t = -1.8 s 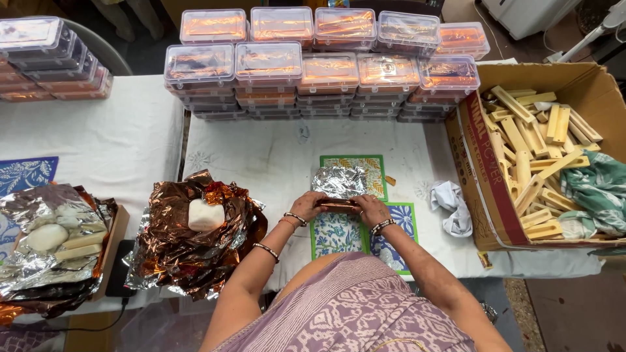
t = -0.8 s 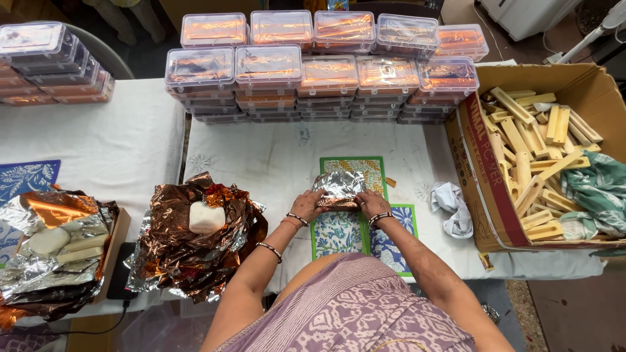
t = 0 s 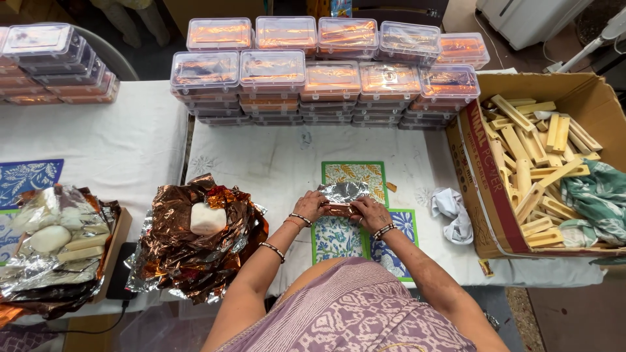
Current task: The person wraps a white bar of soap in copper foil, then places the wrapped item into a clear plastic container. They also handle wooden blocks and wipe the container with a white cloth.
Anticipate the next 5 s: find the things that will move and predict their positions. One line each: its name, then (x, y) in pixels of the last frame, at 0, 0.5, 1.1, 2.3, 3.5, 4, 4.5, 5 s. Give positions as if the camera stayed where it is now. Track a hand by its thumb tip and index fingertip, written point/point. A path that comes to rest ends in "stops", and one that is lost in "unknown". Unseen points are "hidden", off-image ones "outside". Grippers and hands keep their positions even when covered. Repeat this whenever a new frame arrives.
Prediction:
copper foil-wrapped block: (341, 200) (341, 201) (343, 201) (346, 199) (359, 171) (348, 170) (352, 175) (355, 191)
left hand: (329, 208)/(328, 202) (331, 215)/(330, 196) (328, 206)/(327, 202) (332, 202)/(333, 192) (332, 182)/(333, 149) (347, 177)/(344, 155) (343, 174)/(340, 159) (340, 198)/(342, 181)
right hand: (351, 217)/(351, 202) (353, 215)/(353, 200) (357, 205)/(353, 200) (362, 199)/(358, 191) (383, 173)/(373, 178) (373, 179)/(364, 168) (376, 194)/(372, 177) (387, 197)/(379, 186)

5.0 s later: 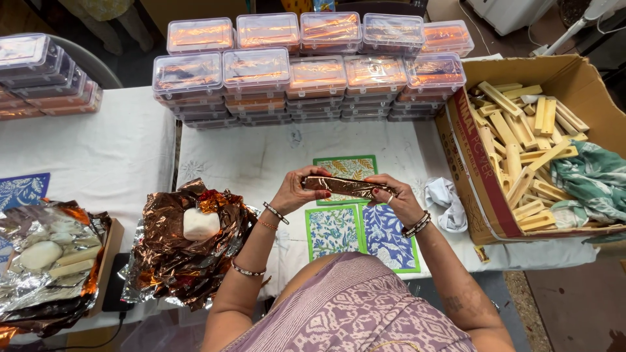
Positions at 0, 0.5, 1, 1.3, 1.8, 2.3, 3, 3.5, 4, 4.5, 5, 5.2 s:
copper foil-wrapped block: (344, 187) (341, 202) (409, 153) (427, 148) (428, 149) (426, 151) stops
pair of grooved wooden blocks: hidden hidden hidden hidden hidden hidden hidden (475, 106) (462, 97) (472, 101) (490, 118) (519, 106)
left hand: (329, 195)/(330, 177) (325, 202)/(323, 190) (331, 228)/(330, 223) (334, 230)/(334, 228) (301, 234)/(295, 230) (327, 244)/(330, 244) (338, 234)/(340, 238) stops
right hand: (377, 191)/(368, 181) (368, 215)/(364, 192) (428, 168)/(424, 165) (438, 157)/(435, 159) (440, 162)/(438, 164) (443, 167)/(458, 163) (510, 126)/(511, 119) (479, 144)/(479, 130) (461, 112)/(455, 100) (466, 114)/(471, 113) (500, 132)/(507, 131) (517, 115)/(519, 116)

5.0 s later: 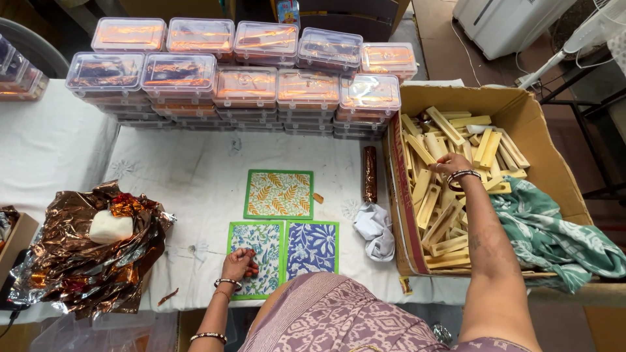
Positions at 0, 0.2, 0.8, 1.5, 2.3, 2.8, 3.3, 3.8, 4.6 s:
pair of grooved wooden blocks: (423, 151) (450, 143) (420, 147) (451, 127) (243, 206) (225, 208) (211, 209) (236, 243) (239, 242)
left hand: (252, 250)/(255, 254) (252, 249)/(255, 253) (254, 250)/(257, 255) (252, 252)/(256, 256) (242, 205)/(243, 190) (213, 208)/(216, 200) (224, 213)/(230, 209) (236, 248)/(231, 239) (238, 251)/(235, 238)
right hand: (430, 166)/(439, 166) (448, 151)/(451, 152) (412, 162)/(428, 158) (449, 137)/(446, 133) (247, 221)/(238, 209) (238, 214)/(233, 209) (216, 227)/(210, 204) (246, 249)/(237, 233) (255, 247)/(242, 234)

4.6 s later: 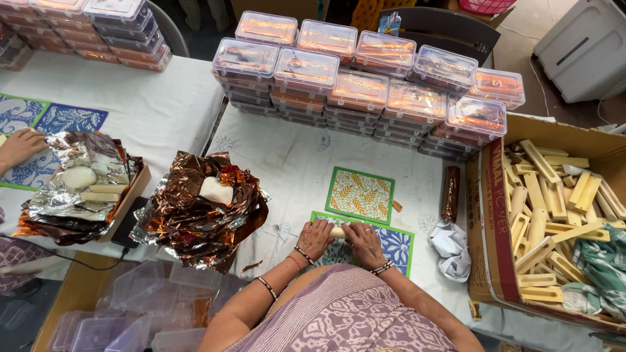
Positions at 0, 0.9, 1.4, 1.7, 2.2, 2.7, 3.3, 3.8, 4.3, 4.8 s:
pair of grooved wooden blocks: (337, 232) (348, 233) (335, 212) (359, 211) (358, 228) (367, 202) (350, 226) (331, 220) (323, 198) (361, 225)
white cloth: (450, 250) (450, 250) (441, 236) (356, 186) (366, 206) (340, 209) (351, 221) (372, 240) (374, 238) (362, 228)
left hand: (333, 240)/(332, 228) (333, 237)/(334, 222) (329, 227)/(322, 219) (349, 238)/(344, 225) (350, 250)/(347, 239) (364, 239)/(359, 225) (343, 238)/(351, 220) (315, 231)/(317, 220) (321, 218)/(312, 209) (350, 246)/(352, 236)
right hand: (350, 240)/(342, 225) (423, 244)/(436, 234) (445, 243)/(448, 234) (355, 221)/(357, 213) (386, 197)/(385, 201) (365, 202)/(358, 199) (344, 245)/(351, 228) (371, 238)/(381, 227) (394, 249)/(386, 238) (355, 220)/(360, 214)

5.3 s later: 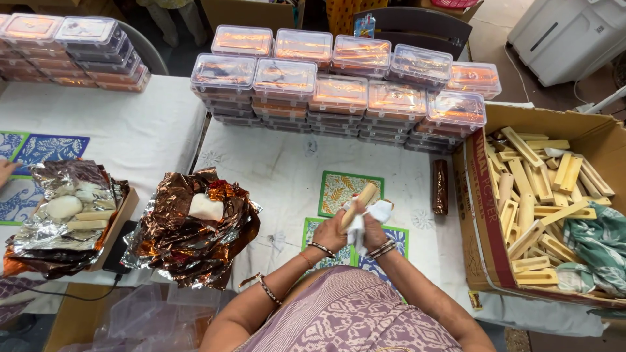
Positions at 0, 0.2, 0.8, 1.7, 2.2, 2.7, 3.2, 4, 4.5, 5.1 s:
pair of grooved wooden blocks: (357, 207) (358, 206) (338, 229) (350, 226) (349, 228) (354, 200) (342, 214) (341, 206) (344, 222) (336, 239)
white cloth: (365, 221) (366, 222) (360, 237) (379, 208) (343, 228) (350, 217) (360, 226) (345, 220) (388, 222) (400, 251)
left hand: (346, 228)/(345, 217) (356, 249)/(345, 214) (347, 225)/(336, 222) (344, 246)/(334, 236) (345, 254)/(342, 243) (347, 236)/(343, 226) (328, 220)/(341, 193) (339, 237)/(334, 231) (338, 252)/(332, 244) (326, 248)/(333, 239)
right hand: (360, 203)/(351, 203) (352, 212)/(351, 209) (341, 250)/(338, 230) (366, 199)/(377, 191) (340, 217)/(349, 214) (360, 198)/(348, 197) (348, 237)/(352, 213) (332, 216)/(344, 203) (378, 210)/(386, 208) (345, 246)/(336, 227)

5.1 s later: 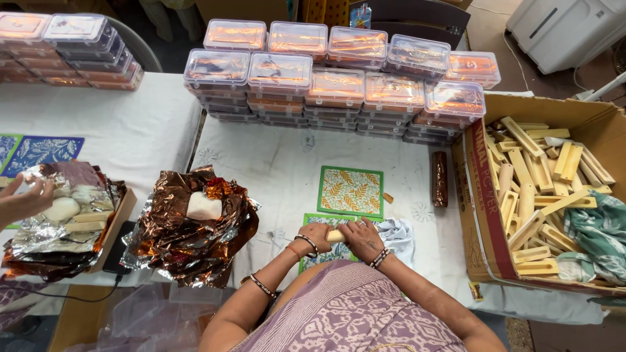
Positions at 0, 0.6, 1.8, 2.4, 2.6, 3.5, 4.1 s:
pair of grooved wooden blocks: (336, 235) (359, 221) (339, 231) stops
left hand: (326, 244)/(333, 234) (322, 233)/(317, 225) (326, 238)/(327, 226) (330, 236)/(328, 223) (285, 206)/(281, 198) (195, 233)/(191, 233) (181, 217)/(176, 216)
right hand: (345, 241)/(336, 223) (347, 232)/(347, 225) (377, 227)/(382, 210) (345, 234)/(338, 222) stops

